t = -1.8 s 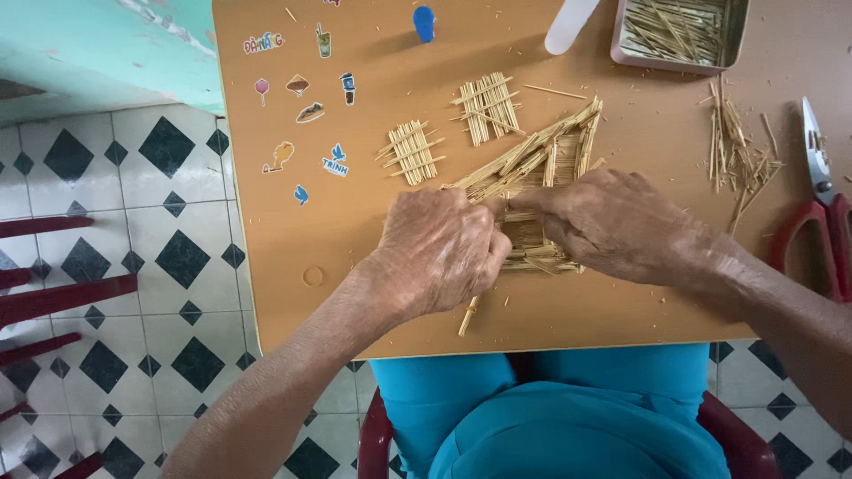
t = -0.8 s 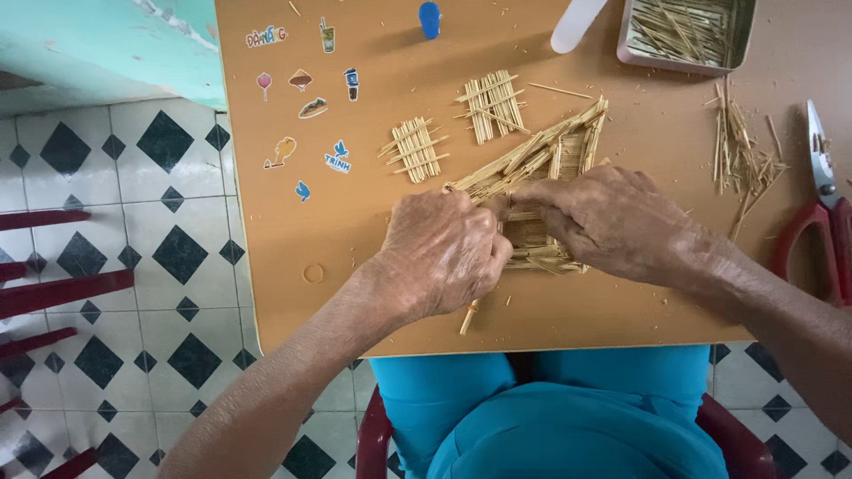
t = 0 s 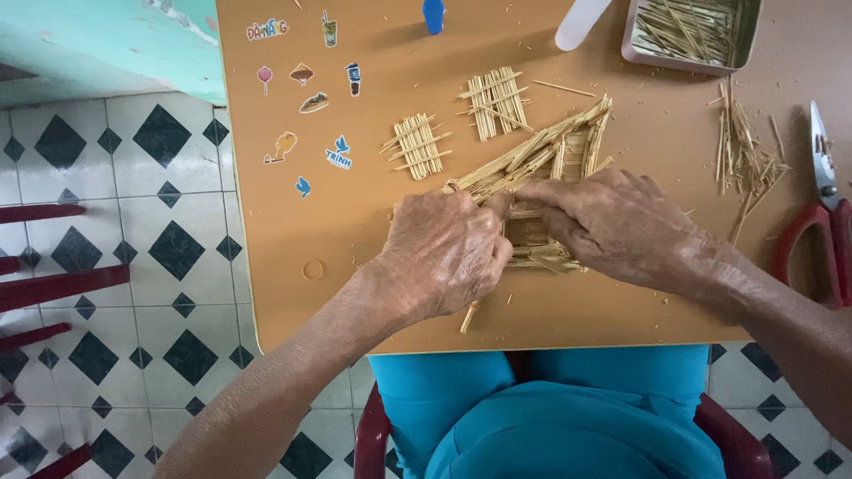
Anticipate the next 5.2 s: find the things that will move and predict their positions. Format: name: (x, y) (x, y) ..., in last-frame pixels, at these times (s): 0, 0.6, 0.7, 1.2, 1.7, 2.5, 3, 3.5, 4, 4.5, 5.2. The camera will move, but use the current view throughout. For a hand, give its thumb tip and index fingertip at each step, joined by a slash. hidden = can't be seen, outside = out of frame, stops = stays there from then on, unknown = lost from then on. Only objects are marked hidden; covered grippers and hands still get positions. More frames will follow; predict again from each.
left hand: (494, 239)/(489, 219) (495, 232)/(478, 235) (494, 239)/(493, 209) (427, 297)/(471, 224) (353, 362)/(385, 295) (370, 373)/(399, 311) (492, 460)/(511, 416) (526, 451)/(515, 459) (531, 429)/(535, 391) (508, 415)/(512, 391) (508, 391)/(516, 361)
right hand: (556, 213)/(518, 189) (544, 215)/(515, 190) (553, 211)/(518, 188) (572, 184)/(578, 196) (540, 215)/(558, 204) (546, 209)/(558, 215) (682, 250)/(623, 219) outside (735, 323)/(735, 309) (523, 216)/(524, 200) (533, 217)/(550, 206)

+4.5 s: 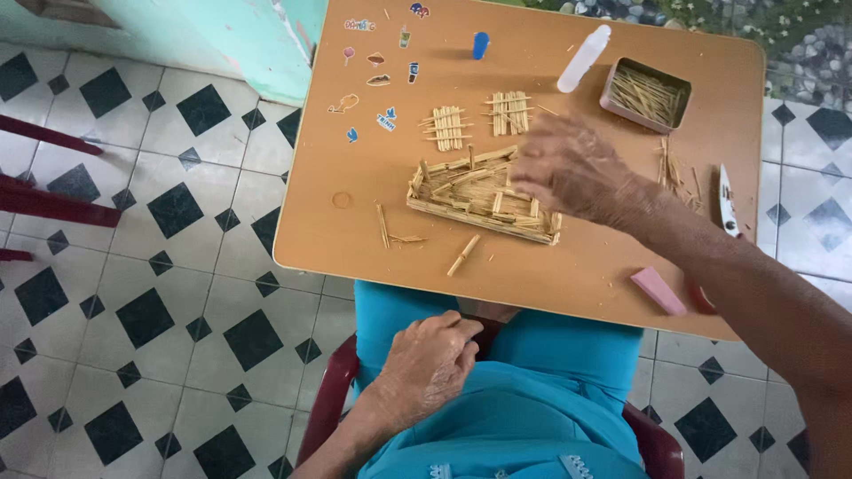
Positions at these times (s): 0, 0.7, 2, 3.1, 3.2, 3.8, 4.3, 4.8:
left hand: (472, 344)/(478, 332) (479, 312)/(489, 295) (474, 316)/(490, 298) (479, 324)/(491, 306) (478, 322)/(490, 310) (481, 326)/(494, 304) stops
right hand: (514, 188)/(517, 179) (519, 201)/(534, 195) (521, 193)/(537, 196) (524, 190)/(531, 187) (525, 190)/(536, 194) stops

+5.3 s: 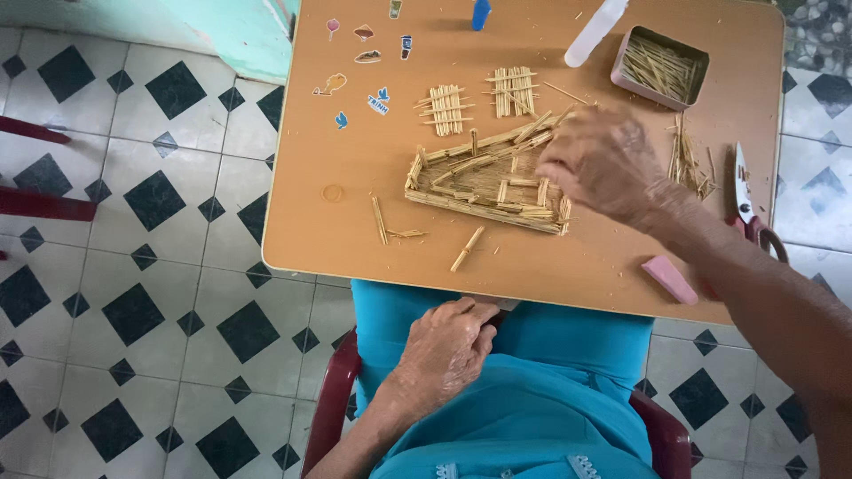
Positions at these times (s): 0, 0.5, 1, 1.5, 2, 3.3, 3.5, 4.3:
right hand: (537, 164)/(552, 169) (524, 178)/(541, 182) (523, 181)/(538, 184) (526, 179)/(544, 178) (522, 161)/(521, 164) (511, 167)/(516, 162) stops

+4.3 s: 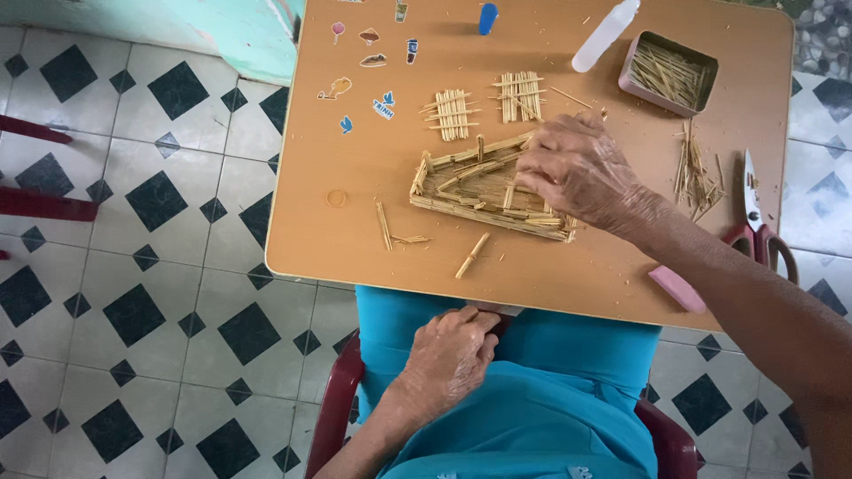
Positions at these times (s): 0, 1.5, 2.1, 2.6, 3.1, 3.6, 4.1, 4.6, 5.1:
left hand: (492, 337)/(498, 321) (490, 340)/(495, 328) (492, 336)/(495, 323) (493, 337)/(498, 323) (493, 338)/(498, 321) (498, 312)/(511, 290) (515, 296)/(506, 241) (509, 300)/(510, 244) (515, 305)/(516, 258)
right hand: (515, 174)/(524, 173) (512, 196)/(493, 192) (512, 203)/(501, 198) (513, 207)/(505, 197) (525, 198)/(500, 199) (538, 171)/(535, 168) (527, 192)/(539, 184) stops

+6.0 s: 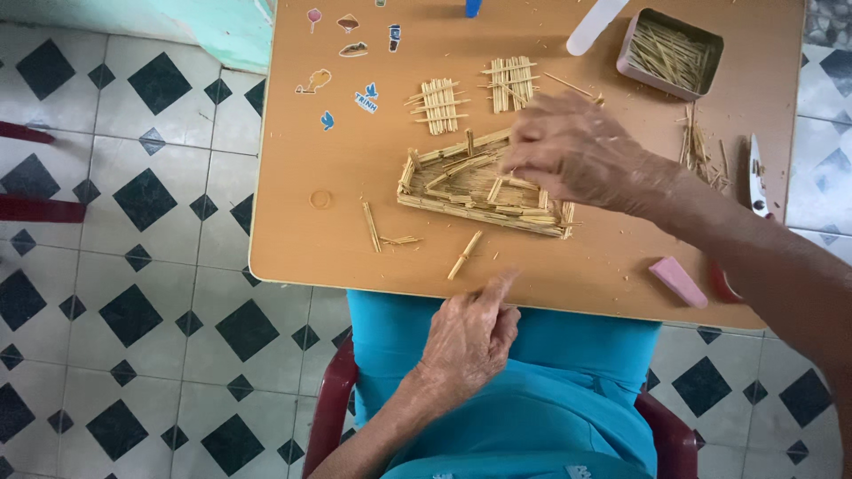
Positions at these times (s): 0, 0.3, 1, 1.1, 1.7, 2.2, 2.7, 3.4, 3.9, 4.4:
right hand: (514, 178)/(503, 171) (492, 200)/(483, 192) (493, 199)/(485, 190) (497, 199)/(482, 187) (495, 202)/(496, 193) (501, 189)/(503, 189) (499, 186)/(501, 189) (503, 197)/(496, 197) (517, 175)/(503, 166) (528, 173)/(541, 175)

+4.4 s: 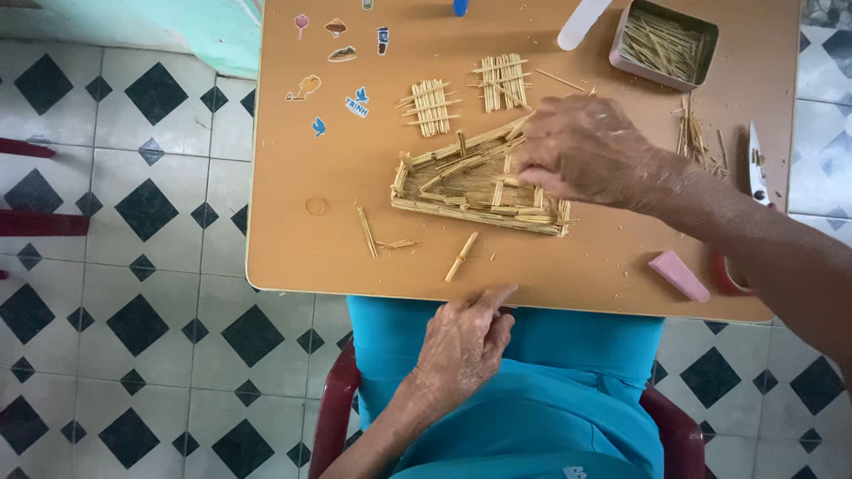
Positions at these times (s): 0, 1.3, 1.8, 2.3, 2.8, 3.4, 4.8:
short flat bundle of bamboo sticks: (513, 180) (506, 179) (507, 179) (511, 179) (523, 179) (626, 293) (478, 294)
left hand: (503, 316)/(515, 289) (500, 318)/(514, 291) (501, 318)/(513, 290) (500, 320)/(513, 293) (509, 325)/(521, 301) (555, 309)/(563, 251) (487, 295)/(488, 288)
right hand: (521, 171)/(535, 172) (512, 180)/(535, 178) (512, 186)/(532, 181) (513, 181)/(527, 180) (524, 180)/(531, 179) (618, 261)/(615, 279) (529, 175)/(559, 157)

